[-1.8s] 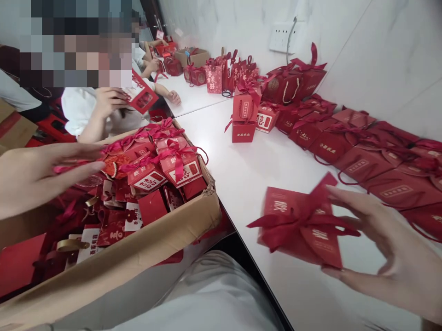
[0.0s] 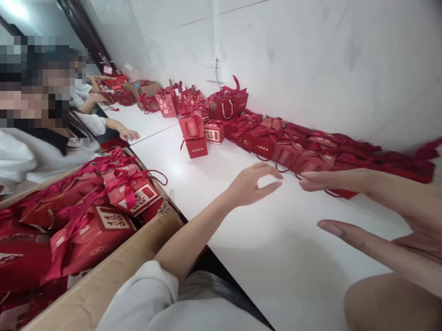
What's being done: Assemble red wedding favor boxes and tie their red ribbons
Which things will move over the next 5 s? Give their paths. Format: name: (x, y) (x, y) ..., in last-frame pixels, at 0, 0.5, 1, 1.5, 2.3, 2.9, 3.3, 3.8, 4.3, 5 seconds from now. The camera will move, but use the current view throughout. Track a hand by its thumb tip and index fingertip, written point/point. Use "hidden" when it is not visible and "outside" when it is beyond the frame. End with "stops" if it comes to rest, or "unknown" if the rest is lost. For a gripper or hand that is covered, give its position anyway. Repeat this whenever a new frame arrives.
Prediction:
red favor box with gold emblem and ribbon bow: (347, 178) (347, 178) (341, 170) (331, 197) (348, 207) (339, 204) (334, 195) (328, 189) (339, 196) (345, 206)
left hand: (279, 184)/(281, 180) (283, 160)/(283, 140) (285, 160)/(285, 140) (276, 149)/(276, 152) (314, 190)/(323, 165) (321, 223)/(337, 177) (320, 211)/(327, 174) (320, 211)/(333, 176) (322, 214)/(339, 196) (324, 224)/(349, 207)

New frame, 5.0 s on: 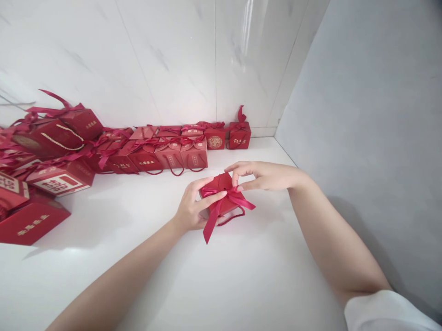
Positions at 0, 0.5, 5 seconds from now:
red favor box with gold emblem and ribbon bow: (222, 195) (231, 209) (199, 175)
left hand: (224, 216)/(226, 193) (228, 232)/(236, 203) (196, 179)/(194, 173)

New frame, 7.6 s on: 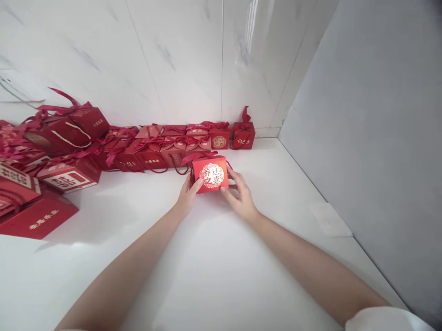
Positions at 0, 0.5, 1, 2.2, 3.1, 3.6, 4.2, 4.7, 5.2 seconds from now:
red favor box with gold emblem and ribbon bow: (210, 174) (213, 179) (215, 187) (209, 192) (210, 175) (209, 165) (209, 167) (212, 160) (209, 161)
right hand: (222, 188)/(227, 167) (219, 188)/(222, 167) (220, 192)/(229, 164) (214, 204)/(223, 169) (221, 174)/(218, 163) (217, 172)/(224, 157) (228, 166)/(218, 161) (226, 163)/(217, 157) (219, 167)/(221, 154)

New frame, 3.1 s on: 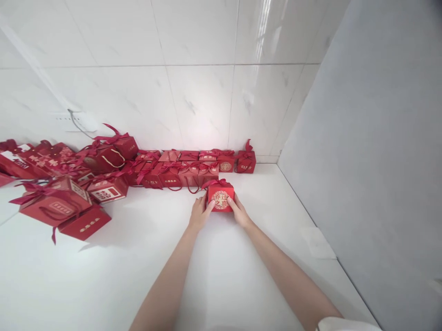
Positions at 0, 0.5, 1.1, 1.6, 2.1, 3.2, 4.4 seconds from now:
red favor box with gold emblem and ribbon bow: (220, 197) (219, 188) (220, 189) (222, 184) (219, 185) (224, 181) (229, 186)
left hand: (214, 201)/(211, 192) (209, 191)/(209, 184) (204, 190)/(212, 187) (215, 190)/(209, 180) (207, 190)/(209, 182) (209, 187)/(229, 191) (217, 190)/(233, 198)
right hand: (229, 197)/(227, 187) (226, 195)/(232, 182) (234, 191)/(227, 184) (233, 189)/(227, 182) (228, 192)/(230, 179) (242, 187)/(225, 186) unknown

